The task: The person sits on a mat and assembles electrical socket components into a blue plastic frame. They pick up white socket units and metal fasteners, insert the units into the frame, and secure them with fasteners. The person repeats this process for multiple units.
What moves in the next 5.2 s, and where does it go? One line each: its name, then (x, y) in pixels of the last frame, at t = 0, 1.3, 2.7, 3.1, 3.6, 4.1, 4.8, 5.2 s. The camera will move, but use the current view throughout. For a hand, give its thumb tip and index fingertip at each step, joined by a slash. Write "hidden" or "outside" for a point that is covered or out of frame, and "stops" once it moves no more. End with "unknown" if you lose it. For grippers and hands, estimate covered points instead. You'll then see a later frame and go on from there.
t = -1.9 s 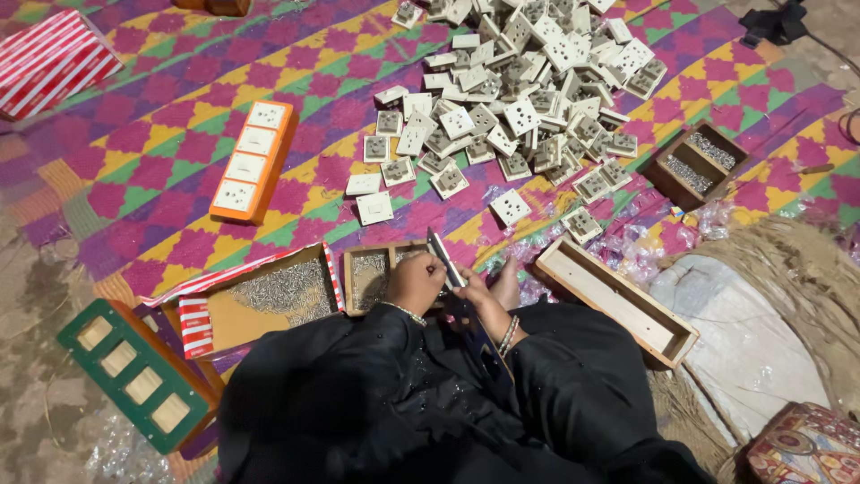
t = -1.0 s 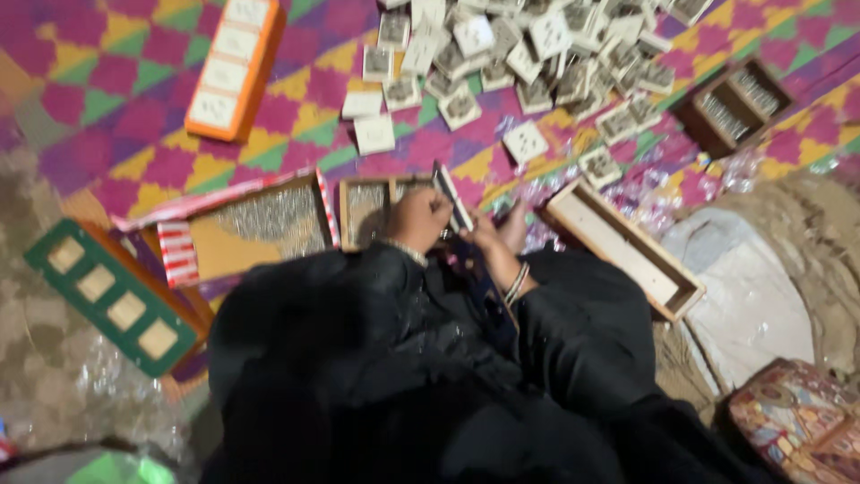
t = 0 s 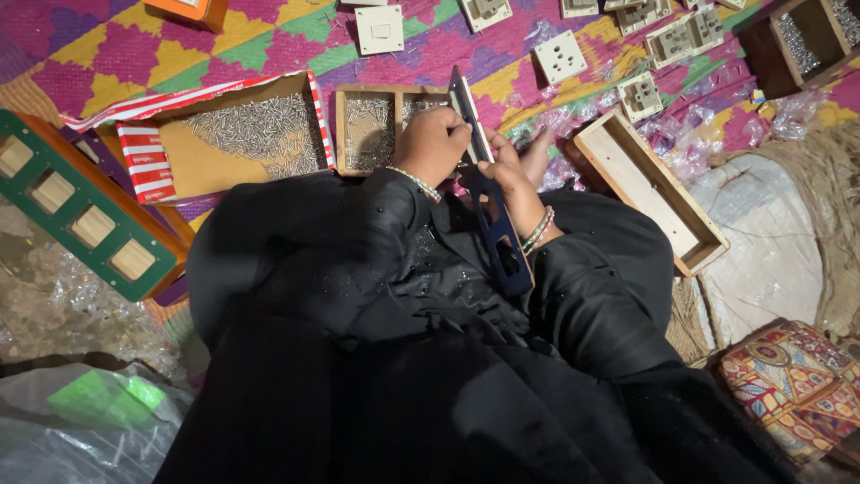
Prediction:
blue plastic frame with two white sockets: (488, 181) (489, 184) (489, 183) (490, 184) (490, 178) (491, 184) (508, 178) (515, 162)
left hand: (468, 129)/(460, 131) (468, 134)/(464, 133) (467, 131)/(462, 130) (464, 129)/(462, 127) (466, 127)/(457, 129) (466, 130)/(462, 127) (455, 127)/(451, 125) (460, 121)/(459, 114)
right hand: (486, 166)/(479, 137) (485, 166)/(476, 135) (485, 168)/(477, 133) (484, 169)/(477, 133) (485, 170)/(480, 133) (481, 170)/(475, 134) (529, 157)/(506, 116) (552, 143)/(507, 114)

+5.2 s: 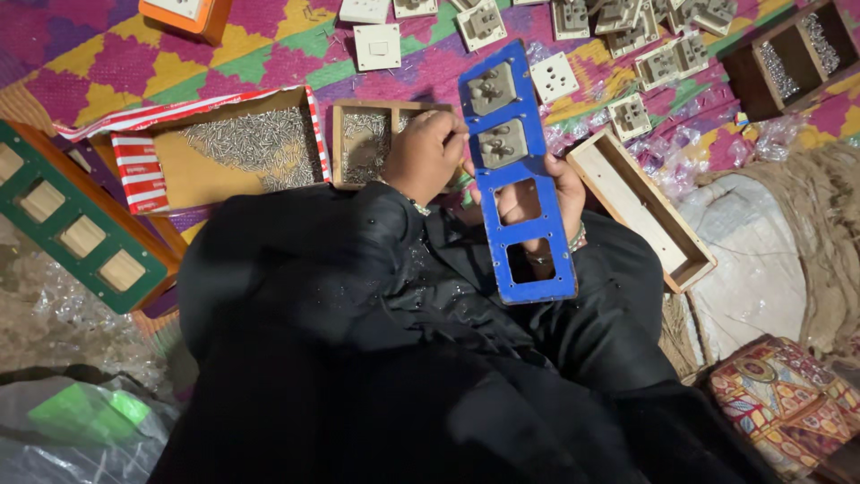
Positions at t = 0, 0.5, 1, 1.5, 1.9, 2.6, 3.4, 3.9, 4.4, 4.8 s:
left hand: (460, 134)/(460, 128) (466, 134)/(466, 131) (474, 139)/(472, 135) (477, 147)/(480, 140) (471, 141)/(470, 133) (471, 145)/(473, 135) (474, 141)/(473, 138) (477, 150)/(476, 145) stops

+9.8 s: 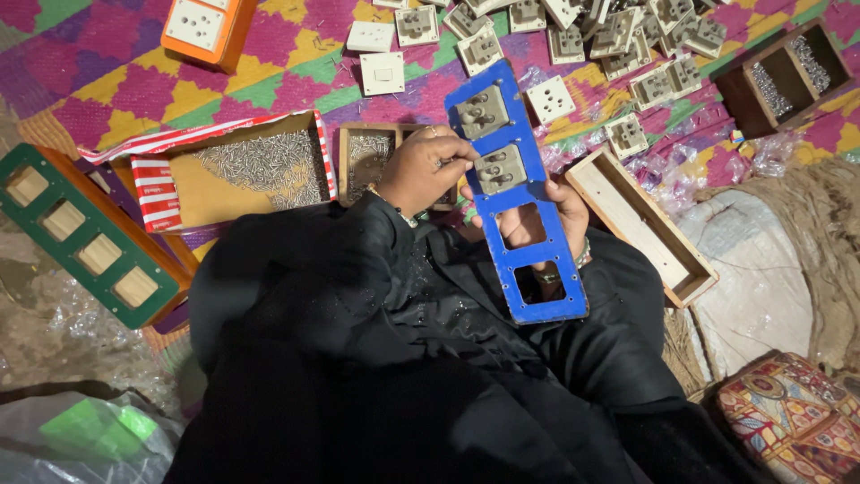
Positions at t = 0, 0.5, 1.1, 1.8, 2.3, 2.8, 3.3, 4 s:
left hand: (467, 164)/(472, 155) (466, 162)/(472, 151) (466, 158)/(462, 148) (467, 160)/(461, 150) (467, 160)/(462, 149) (439, 166)/(437, 162) (437, 172)/(434, 173) (441, 153)/(437, 154)
right hand: (551, 183)/(497, 154) (551, 182)/(500, 154) (554, 181)/(497, 153) (554, 182)/(499, 152) (552, 182)/(494, 152) (537, 180)/(507, 168) (526, 178)/(516, 142) (523, 179)/(517, 141)

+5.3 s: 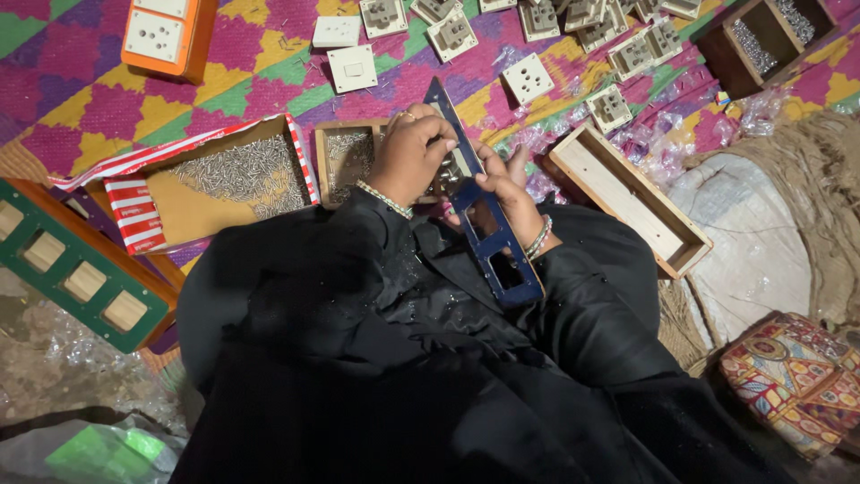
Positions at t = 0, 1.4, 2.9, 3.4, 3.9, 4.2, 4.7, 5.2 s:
left hand: (452, 143)/(450, 138) (452, 152)/(447, 151) (448, 155)/(445, 153) (433, 151)/(447, 147) (438, 151)/(453, 146) stops

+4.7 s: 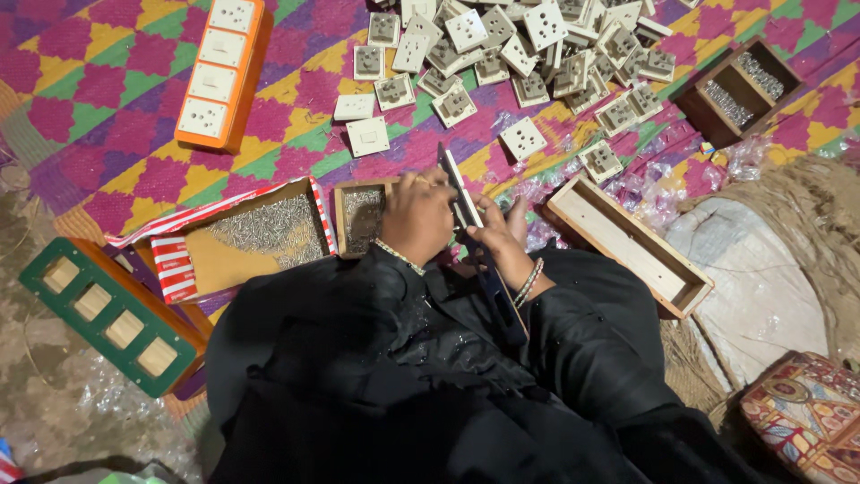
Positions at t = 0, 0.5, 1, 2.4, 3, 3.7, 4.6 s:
blue plastic frame with two white sockets: (480, 241) (478, 242) (465, 228) (448, 200) (447, 202) (480, 208) (469, 219)
left hand: (443, 208)/(454, 202) (443, 207)/(455, 202) (462, 219)/(450, 228) (430, 192)/(429, 206) (432, 193)/(427, 211) (413, 212)/(410, 218) (413, 207)/(411, 209)
right hand: (472, 231)/(466, 200) (472, 232)/(466, 200) (452, 246)/(476, 184) (437, 258)/(458, 205) (438, 258)/(447, 206) (481, 228)/(484, 192) (481, 221)/(478, 194)

